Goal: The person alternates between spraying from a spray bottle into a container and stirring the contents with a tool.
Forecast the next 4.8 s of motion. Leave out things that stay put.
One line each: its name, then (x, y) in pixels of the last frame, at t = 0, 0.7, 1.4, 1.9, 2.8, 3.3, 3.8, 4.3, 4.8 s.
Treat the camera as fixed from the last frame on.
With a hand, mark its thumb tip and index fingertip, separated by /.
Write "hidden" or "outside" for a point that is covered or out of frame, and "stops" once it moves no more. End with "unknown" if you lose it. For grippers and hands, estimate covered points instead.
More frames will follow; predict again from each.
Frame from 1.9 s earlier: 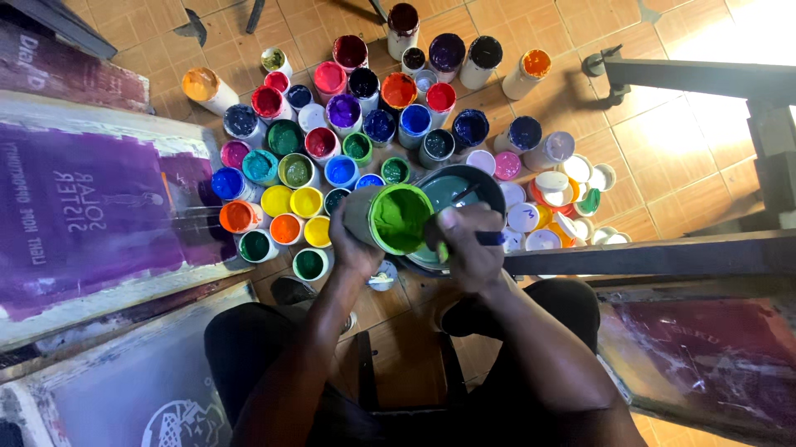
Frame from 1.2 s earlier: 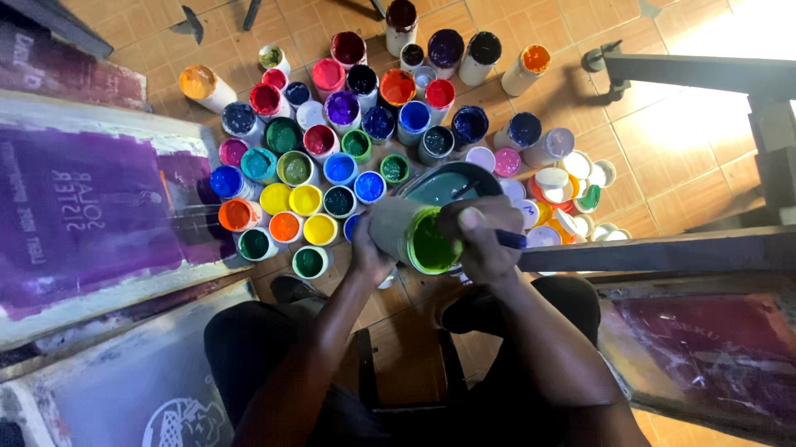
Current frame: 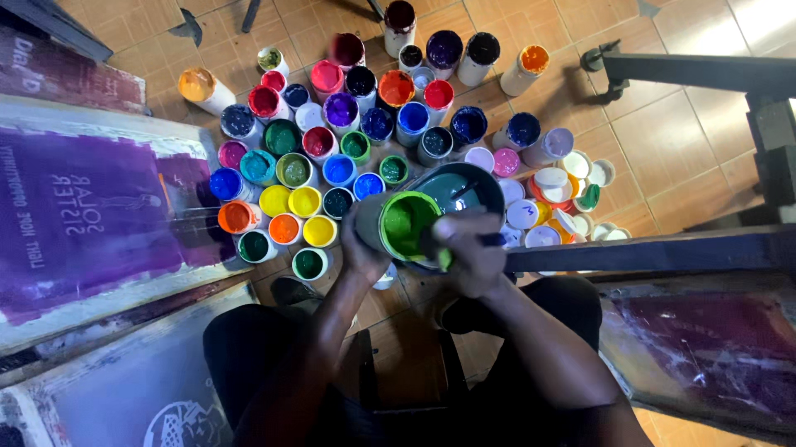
jar of lime green ink: (398, 223) (409, 233) (401, 227) (412, 234) (396, 222) (395, 222) (406, 227) (400, 225) (386, 212)
blue-handled stirring tool: (460, 240) (479, 227) (477, 236) (473, 241) (464, 236) (450, 247) (487, 225) (473, 237) (472, 229)
left hand: (357, 201)/(378, 197) (362, 204)/(382, 196) (354, 201)/(377, 198) (366, 202)/(388, 199) (356, 201)/(376, 196) (353, 199)/(373, 198) (362, 196)/(381, 196) (359, 198)/(383, 197) (340, 193)/(358, 190)
right hand: (430, 230)/(434, 266) (474, 203)/(460, 248) (452, 226)/(432, 245) (448, 217)/(453, 254) (446, 222)/(454, 258) (436, 244)/(432, 260) (472, 201)/(466, 235) (450, 227)/(454, 254) (453, 225)/(454, 245)

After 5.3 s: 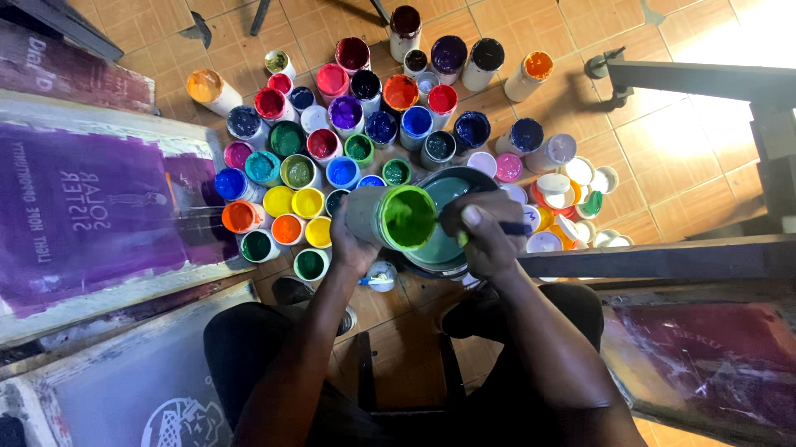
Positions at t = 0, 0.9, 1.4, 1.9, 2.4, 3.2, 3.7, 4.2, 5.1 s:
jar of lime green ink: (391, 217) (401, 227) (406, 233) (404, 228) (402, 231) (403, 229) (408, 234) (417, 244) (374, 211)
blue-handled stirring tool: (473, 225) (465, 234) (459, 245) (474, 237) (470, 249) (473, 238) (462, 251) (475, 243) (475, 235)
left hand: (344, 191)/(363, 193) (356, 196)/(376, 198) (365, 198)/(388, 199) (361, 201)/(386, 200) (361, 202)/(386, 201) (362, 200)/(385, 203) (370, 197)/(390, 203) (378, 211)/(397, 212) (320, 199)/(339, 189)
right hand: (463, 204)/(461, 238) (450, 219)/(448, 248) (439, 227)/(447, 259) (436, 241)/(445, 266) (448, 237)/(453, 265) (456, 222)/(451, 248) (441, 245)/(447, 266) (451, 224)/(454, 259) (489, 206)/(472, 253)

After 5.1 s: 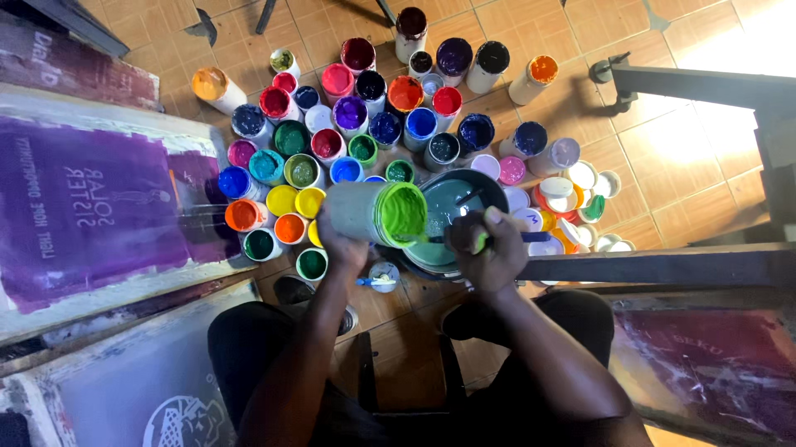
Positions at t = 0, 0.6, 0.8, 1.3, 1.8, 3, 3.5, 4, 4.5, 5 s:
jar of lime green ink: (377, 212) (414, 240) (410, 236) (388, 219) (401, 214) (408, 235) (405, 234) (416, 241) (414, 241) (357, 209)
blue-handled stirring tool: (479, 238) (507, 246) (496, 251) (472, 253) (480, 231) (477, 244) (478, 256) (485, 254) (486, 237) (430, 179)
left hand: (323, 200)/(342, 190) (375, 206)/(393, 209) (368, 199)/(386, 201) (340, 197)/(361, 191) (355, 199)/(377, 193) (375, 198)/(396, 205) (367, 201)/(396, 199) (382, 204)/(407, 210) (372, 204)/(391, 208) (308, 192)/(338, 187)
right hand: (493, 211)/(475, 257) (503, 231)/(495, 247) (473, 260)/(475, 270) (469, 232)/(452, 270) (478, 207)/(467, 243) (465, 228)/(463, 256) (461, 240)/(460, 264) (459, 253)/(461, 276) (475, 213)/(466, 228) (454, 217)/(455, 165)

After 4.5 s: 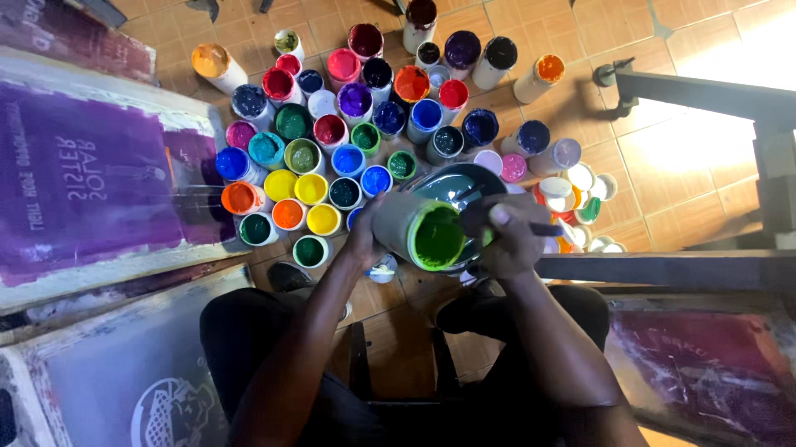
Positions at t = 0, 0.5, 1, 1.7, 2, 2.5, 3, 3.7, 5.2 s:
jar of lime green ink: (420, 230) (365, 194) (354, 205) (295, 161) (291, 171) (318, 187) (334, 192) stops
blue-handled stirring tool: (502, 226) (443, 167) (443, 209) (362, 103) (359, 124) (411, 196) (423, 214) stops
white spray bottle with blue nozzle: (383, 267) (383, 267) (374, 265) (370, 259) (395, 263) (401, 259) (425, 274) (424, 262) (430, 268)
left hand: (381, 190)/(399, 196) (317, 174)/(347, 171) (304, 180)/(323, 174) (236, 171)/(279, 160) (227, 170)/(267, 155) (259, 171)/(284, 159) (279, 170)/(297, 161) (285, 170)/(301, 165) (288, 172)/(302, 166)
right hand: (492, 202)/(482, 216) (465, 206)/(469, 155) (372, 286)/(372, 272) (385, 322)/(381, 268) (402, 262)/(409, 254) (395, 268)/(377, 225) (386, 261)/(390, 237) (385, 249)/(397, 236) (385, 249)/(392, 238)

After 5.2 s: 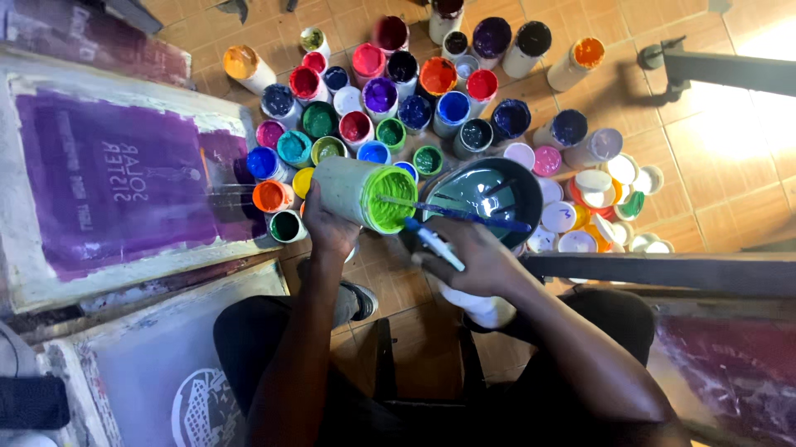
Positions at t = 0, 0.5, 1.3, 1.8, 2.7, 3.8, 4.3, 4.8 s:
jar of lime green ink: (366, 194) (370, 188) (368, 190) (366, 188) (321, 183) (398, 219) (400, 265) (416, 289)
blue-handled stirring tool: (454, 214) (457, 200) (457, 204) (453, 201) (357, 201) (464, 293) (507, 380) (524, 431)
white spray bottle with blue nozzle: (458, 273) (460, 270) (456, 260) (463, 266) (393, 275) (391, 304) (391, 304) hidden
left hand: (315, 174)/(328, 166) (315, 168)/(330, 165) (317, 166)/(330, 166) (314, 166)/(333, 165) (289, 177)/(323, 157) (342, 201)/(365, 199) (340, 238)/(362, 230) (362, 259)/(380, 255)
right hand: (412, 253)/(419, 241) (413, 252)/(424, 247) (418, 244)/(426, 233) (412, 239)/(425, 238) (389, 286)/(388, 265) (460, 300)/(476, 267) (535, 346)/(525, 408) outside

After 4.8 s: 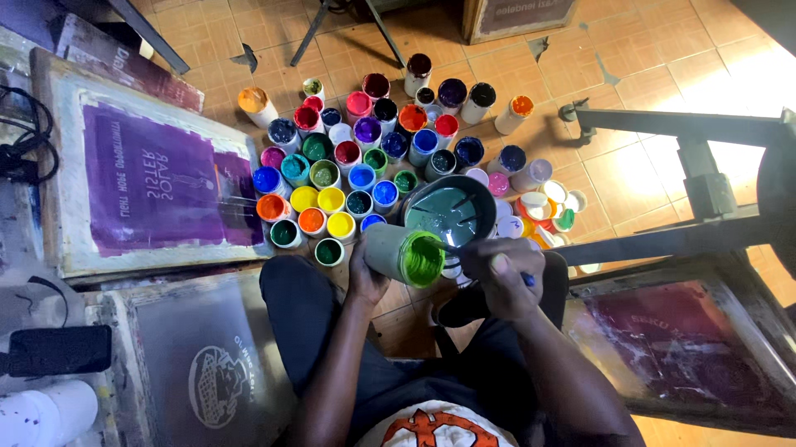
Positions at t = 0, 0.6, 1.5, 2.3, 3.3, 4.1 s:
jar of lime green ink: (404, 255) (391, 246) (404, 249) (402, 254) (421, 273) (401, 271)
blue-handled stirring tool: (483, 261) (496, 279) (503, 268) (485, 282) (500, 277) (512, 259)
left hand: (364, 230)/(377, 230) (343, 224)/(359, 218) (358, 224)/(371, 219) (359, 230)/(381, 233) (387, 260)/(411, 270) (361, 257)/(380, 253)
right hand: (491, 260)/(482, 284) (525, 252)/(513, 293) (554, 258)/(524, 299) (493, 268)/(490, 308) (500, 267)/(484, 251) (517, 244)/(527, 285)

